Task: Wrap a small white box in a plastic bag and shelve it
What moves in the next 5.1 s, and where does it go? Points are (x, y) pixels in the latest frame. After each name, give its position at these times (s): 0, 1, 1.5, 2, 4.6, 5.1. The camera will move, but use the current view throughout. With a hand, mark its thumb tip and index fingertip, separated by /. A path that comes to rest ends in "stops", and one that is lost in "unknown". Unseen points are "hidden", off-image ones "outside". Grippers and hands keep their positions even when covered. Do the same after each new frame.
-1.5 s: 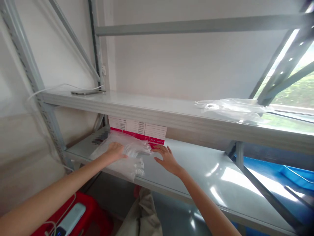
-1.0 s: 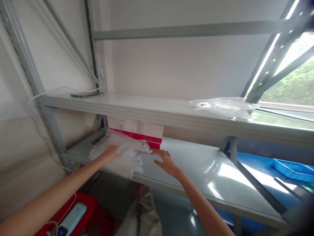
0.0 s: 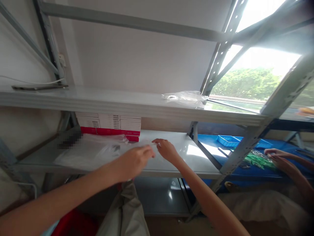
clear plastic bag: (129, 164) (139, 155) (143, 157) (147, 159) (150, 161) (150, 161)
left hand: (140, 154)/(151, 156) (147, 162)/(152, 153) unknown
right hand: (160, 145)/(152, 142) (172, 147)/(165, 140) unknown

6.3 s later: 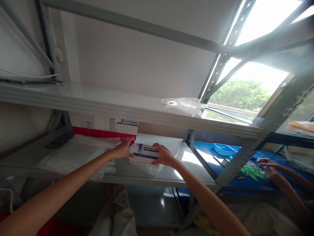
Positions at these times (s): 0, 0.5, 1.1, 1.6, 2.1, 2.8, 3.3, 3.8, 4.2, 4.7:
clear plastic bag: (148, 168) (145, 163) (144, 163) (144, 165) (143, 162) (141, 159) (147, 161) (144, 156) (142, 154) (143, 151)
left hand: (135, 158)/(136, 139) (132, 151)/(129, 152) (134, 143)/(133, 145) (143, 159)/(147, 144) (140, 159)/(145, 143) (138, 155)/(139, 141) (139, 159)/(145, 145) (131, 153)/(129, 151) (126, 143)/(125, 144) (133, 131)/(131, 132)
right hand: (152, 163)/(152, 147) (151, 158)/(153, 145) (150, 158)/(151, 145) (152, 153)/(155, 142) (153, 156)/(152, 157) (151, 152)/(152, 156) (151, 143)/(149, 143) (156, 142)/(153, 140) (157, 140)/(154, 140) (157, 141)/(156, 135)

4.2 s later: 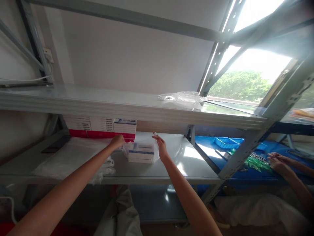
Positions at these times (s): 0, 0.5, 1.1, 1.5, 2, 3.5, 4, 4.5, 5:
clear plastic bag: (141, 153) (142, 150) (141, 152) (140, 152) (141, 151) (140, 151) (145, 156) (155, 154) (156, 155)
small white box stack with blue stripe: (141, 153) (141, 153) (141, 153) (141, 153) (141, 153) (141, 153) (143, 156) (155, 154) (155, 154)
left hand: (125, 143)/(123, 144) (130, 130)/(129, 131) (148, 136)/(148, 136) (140, 138)/(140, 139) (143, 143)/(143, 137) (132, 140)/(138, 137) (146, 164)/(142, 158) (148, 154)/(145, 147) (149, 154)/(147, 145)
right hand: (156, 138)/(153, 137) (156, 138)/(155, 132) (137, 140)/(137, 139) (142, 136)/(138, 141) (145, 137)/(145, 144) (146, 153)/(146, 144) (152, 148)/(152, 151) (165, 150)/(160, 147) (162, 149)/(162, 147)

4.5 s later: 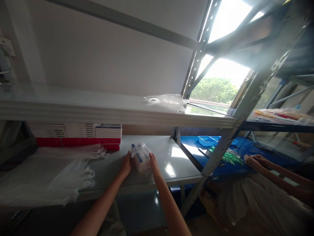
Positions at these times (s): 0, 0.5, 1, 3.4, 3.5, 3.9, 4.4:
clear plastic bag: (141, 159) (142, 159) (146, 162) (168, 145) stops
small white box stack with blue stripe: (141, 159) (142, 159) (145, 161) (168, 145) stops
left hand: (134, 159)/(131, 152) (135, 159)/(133, 150) (139, 163)/(137, 149) (135, 162)/(138, 159) (135, 162)/(138, 158) (88, 179)/(90, 168) (43, 198)/(45, 188)
right hand: (151, 154)/(147, 151) (149, 153)/(149, 151) (154, 156)/(149, 158) unknown

